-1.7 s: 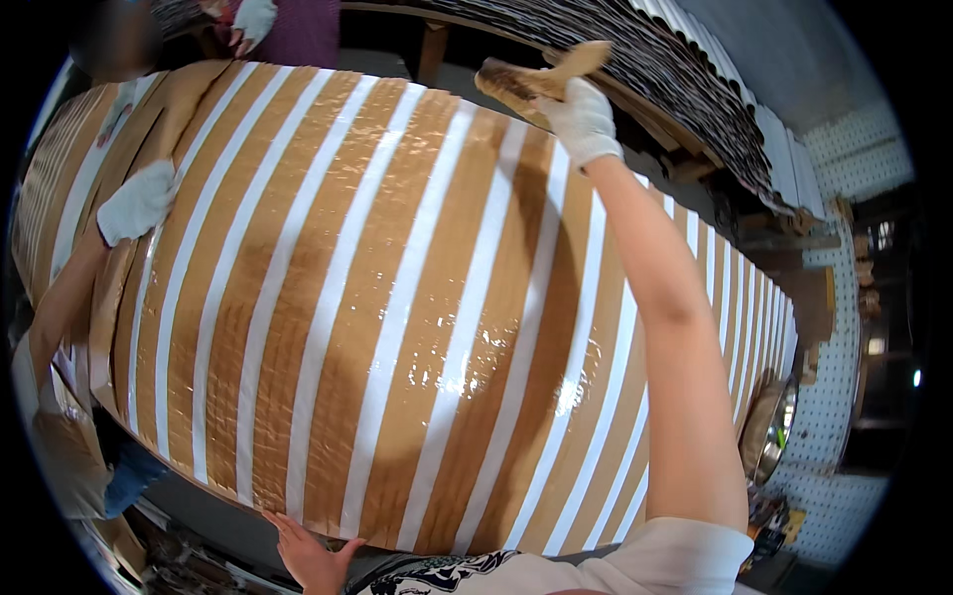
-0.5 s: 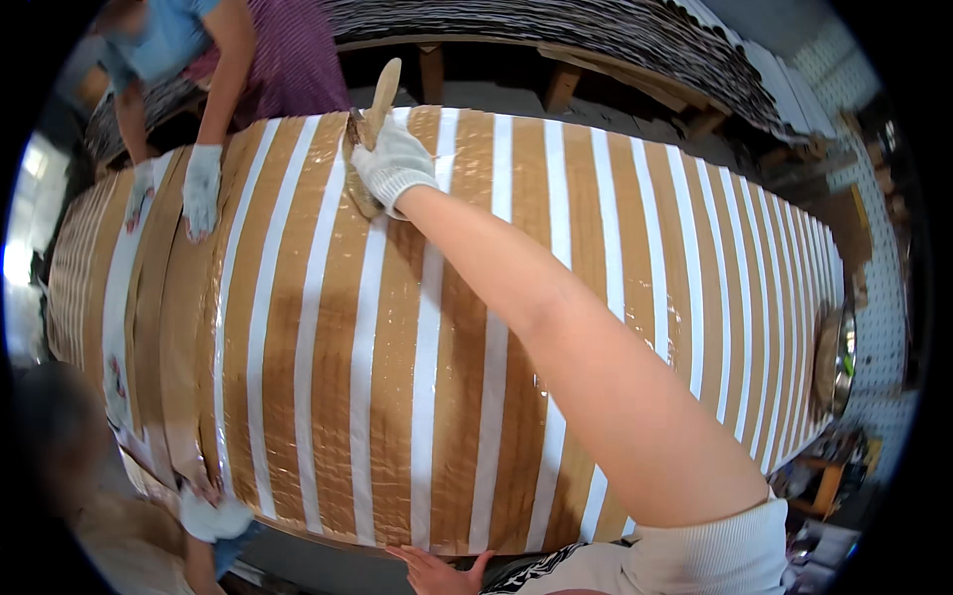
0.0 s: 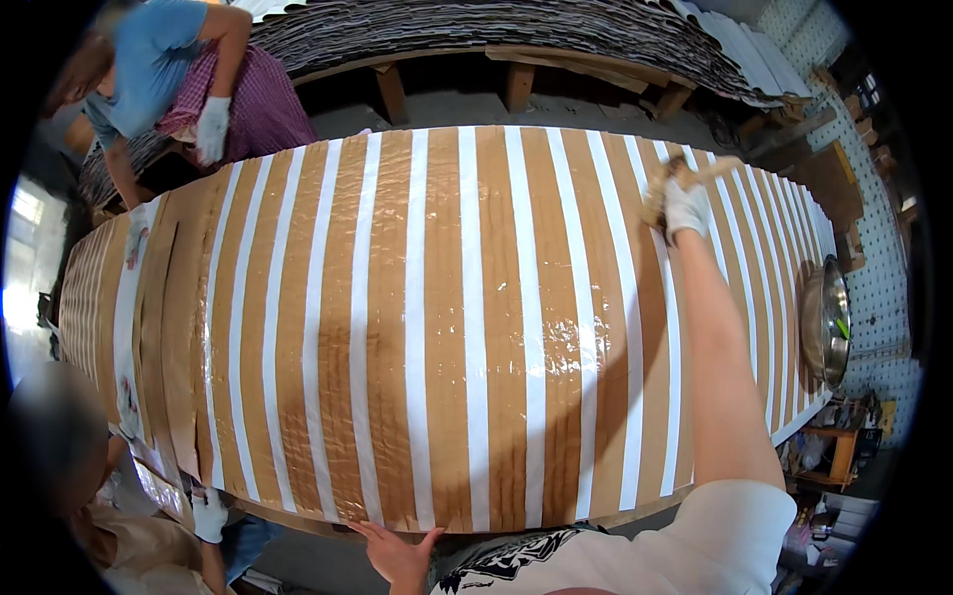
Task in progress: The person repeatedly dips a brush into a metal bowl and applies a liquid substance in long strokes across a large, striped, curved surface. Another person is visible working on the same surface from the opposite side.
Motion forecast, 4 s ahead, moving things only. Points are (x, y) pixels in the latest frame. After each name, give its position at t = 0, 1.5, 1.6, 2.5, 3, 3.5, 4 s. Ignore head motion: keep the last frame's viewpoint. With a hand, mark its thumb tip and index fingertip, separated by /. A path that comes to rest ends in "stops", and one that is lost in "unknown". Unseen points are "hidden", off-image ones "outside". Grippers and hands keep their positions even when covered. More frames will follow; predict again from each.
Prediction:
wide wooden-handled brush: (677, 184) (519, 222) (368, 238) (727, 370) (285, 365) (538, 389) (713, 392)
left hand: (443, 534)/(362, 523) (452, 523)/(374, 515) (455, 523)/(375, 516) (443, 515)/(363, 506) (456, 517)/(381, 506) (432, 515)/(360, 507) (434, 510)/(361, 502)
right hand: (669, 171)/(678, 178) (496, 243)/(516, 221) (358, 264)/(383, 242) (724, 362)/(738, 346) (280, 372)/(289, 344) (536, 386)/(547, 361) (706, 379)/(716, 357)

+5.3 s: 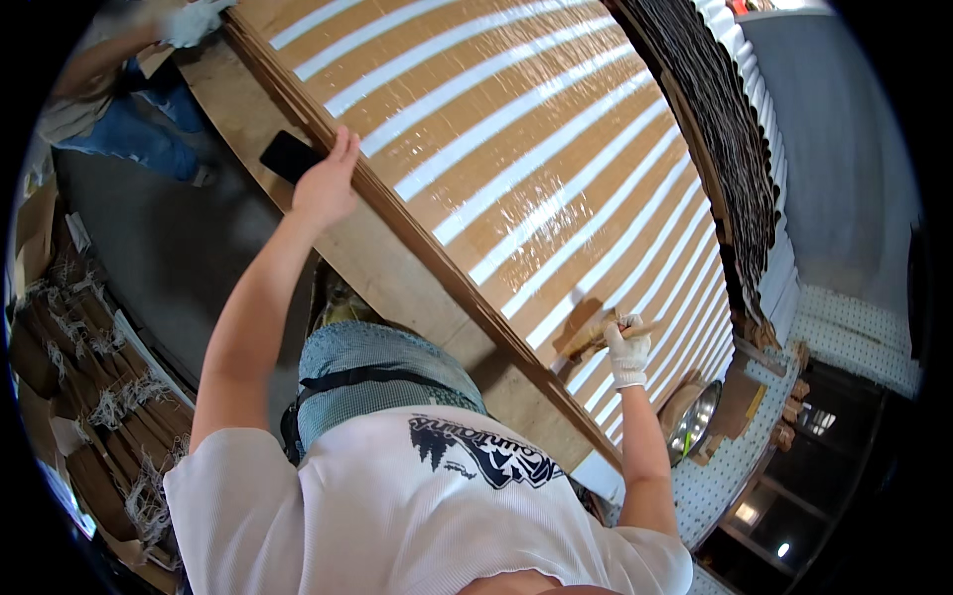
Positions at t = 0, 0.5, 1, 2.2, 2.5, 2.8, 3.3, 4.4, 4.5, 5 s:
wide wooden-handled brush: (603, 332) (391, 28) (420, 95) (557, 246) (436, 123) (492, 202) (493, 207) (486, 222) (462, 245) (497, 305)
left hand: (343, 193)/(357, 135) (316, 167)/(331, 124) (296, 129)/(306, 87) (375, 193)/(383, 157) (364, 193)/(380, 160) (360, 198)/(381, 162) (363, 188)/(375, 160) (357, 175)/(366, 152) (356, 181)/(370, 154) (355, 184)/(373, 158)
right hand: (613, 324)/(617, 325) (393, 11)/(406, 8) (421, 87)/(433, 85) (566, 233)/(575, 226) (442, 113)/(460, 115) (489, 198)/(503, 201) (491, 204)/(505, 206) (488, 241)/(485, 218) (456, 263)/(455, 241) (513, 317)/(504, 294)

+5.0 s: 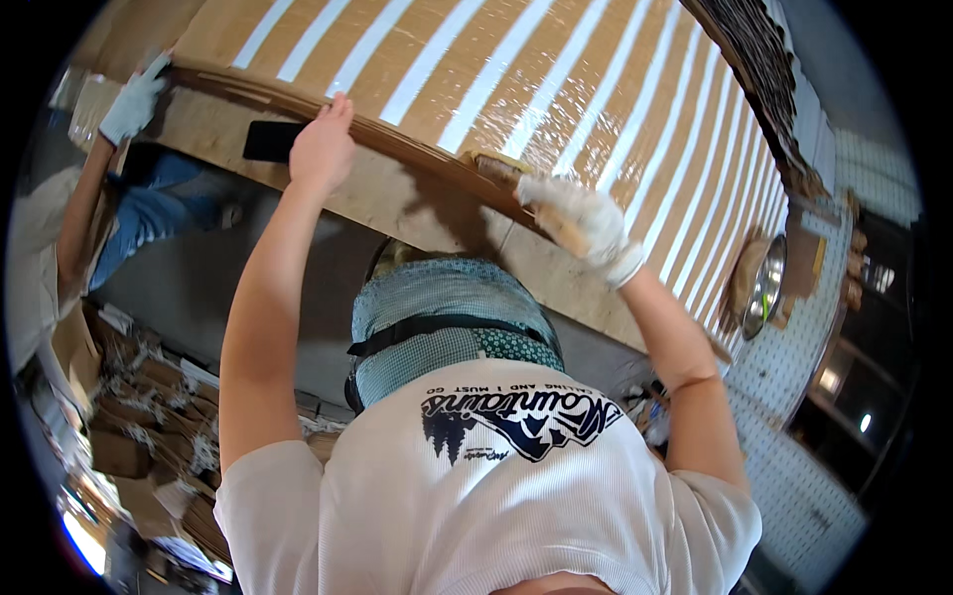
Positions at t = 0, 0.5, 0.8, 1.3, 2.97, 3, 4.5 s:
wide wooden-handled brush: (529, 196) (569, 158) (436, 26) (671, 5) (572, 36) (532, 22) (762, 316)
left hand: (340, 134)/(348, 103) (343, 146)/(340, 110) (341, 153)/(343, 116) (317, 176)/(321, 138) (329, 165)/(344, 109) (329, 162)/(344, 106) (611, 288)/(595, 308)
right hand: (549, 204)/(531, 182) (569, 157)/(560, 144) (428, 31)/(430, 5) outside (568, 37)/(568, 45) (527, 35)/(530, 41) (769, 317)/(754, 319)

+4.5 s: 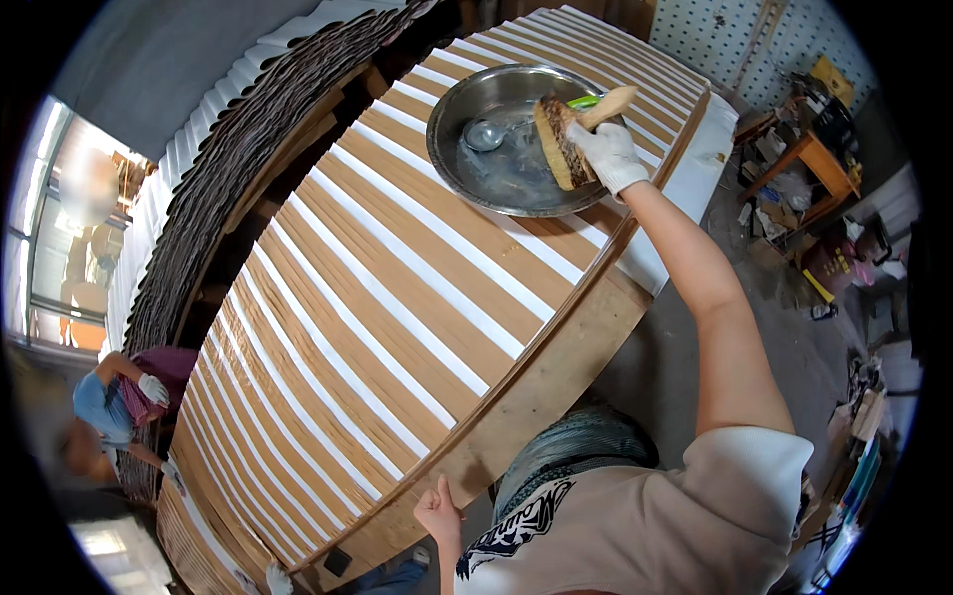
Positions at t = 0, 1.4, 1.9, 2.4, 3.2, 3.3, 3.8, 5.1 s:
wide wooden-handled brush: (573, 134) (349, 333) (276, 357) (234, 288) (325, 450) (366, 487) (363, 451) (256, 262)
left hand: (437, 480)/(440, 510) (402, 511)/(381, 494) (413, 517)/(398, 495) (418, 526)/(412, 505) (386, 519)/(362, 510) (373, 518)/(351, 515) (379, 496)/(370, 513) (407, 507)/(369, 528)
right hand: (568, 126)/(585, 141) (344, 336)/(345, 311) (283, 359)/(283, 342) (241, 291)/(239, 275) (338, 448)/(324, 444) (364, 469)/(350, 468) (372, 438)/(356, 437) (261, 262)/(259, 249)

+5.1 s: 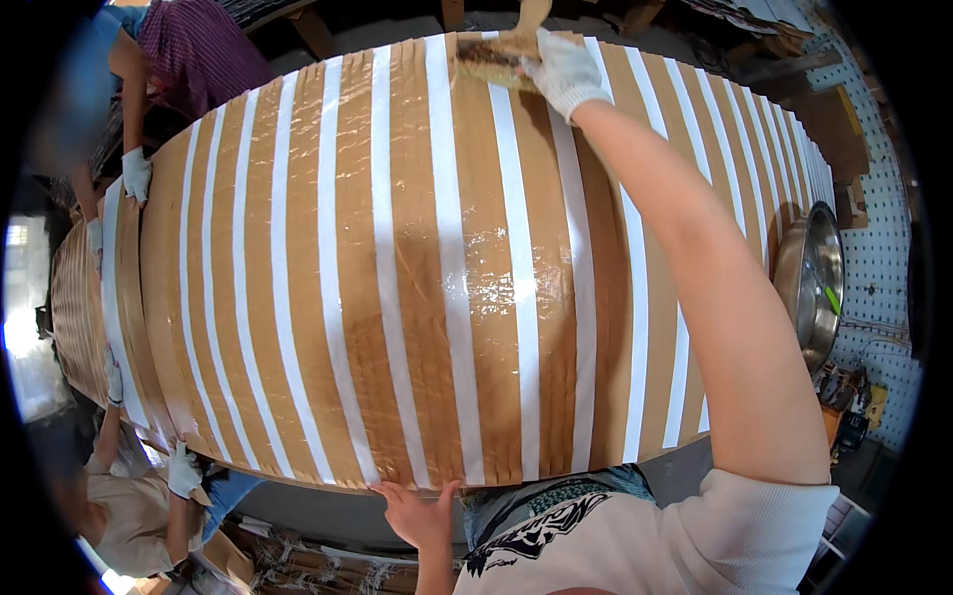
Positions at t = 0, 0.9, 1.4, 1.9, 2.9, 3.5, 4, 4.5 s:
wide wooden-handled brush: (509, 54) (573, 422) (572, 434) (566, 433) (531, 1) outside (384, 48) (260, 129)
left hand: (457, 485)/(381, 483) (441, 459)/(367, 464) (444, 459)/(395, 464) (444, 459)/(374, 462) (456, 484)/(381, 478) (459, 486)/(384, 482) (462, 484)/(389, 483) (466, 480)/(395, 480)
right hand: (521, 63)/(533, 47) (594, 421)/(583, 406) (602, 434)/(589, 418) (589, 435)/(594, 417) (536, 13)/(556, 2) (435, 12)/outside (398, 43)/(407, 21) (257, 113)/(275, 106)

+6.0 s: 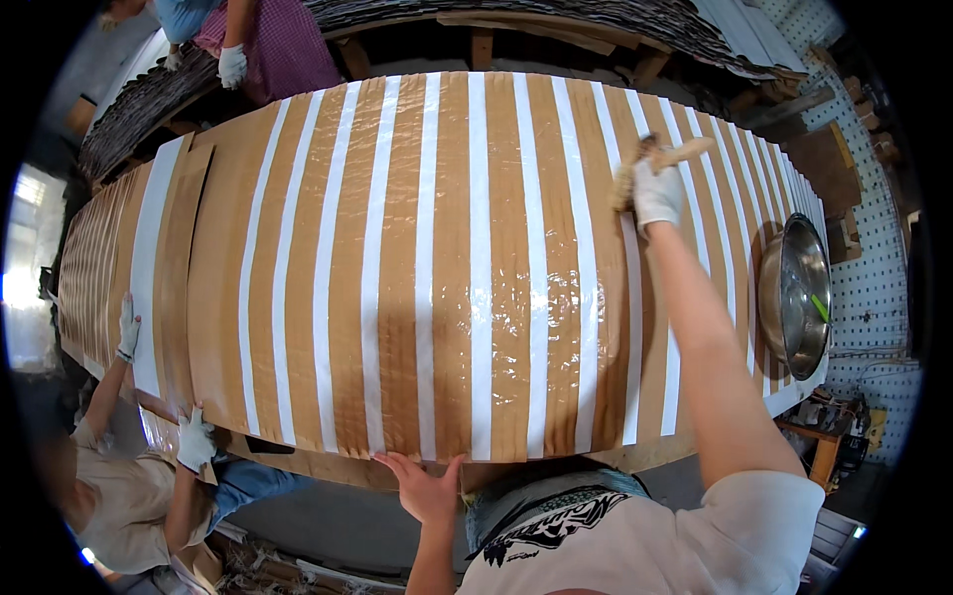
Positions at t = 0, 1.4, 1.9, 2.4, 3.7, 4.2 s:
wide wooden-handled brush: (643, 170) (378, 311) (547, 322) (640, 374) (542, 455) (444, 299)
left hand: (462, 458)/(388, 452) (456, 454)/(385, 445) (437, 470)/(386, 444) (422, 482)/(378, 452) (380, 472)/(359, 443) (371, 472)/(355, 443)
right hand: (639, 149)/(645, 153) (379, 308)/(401, 287) (524, 346)/(532, 340) (625, 380)/(643, 361) (541, 465)/(531, 445) (435, 297)/(447, 307)

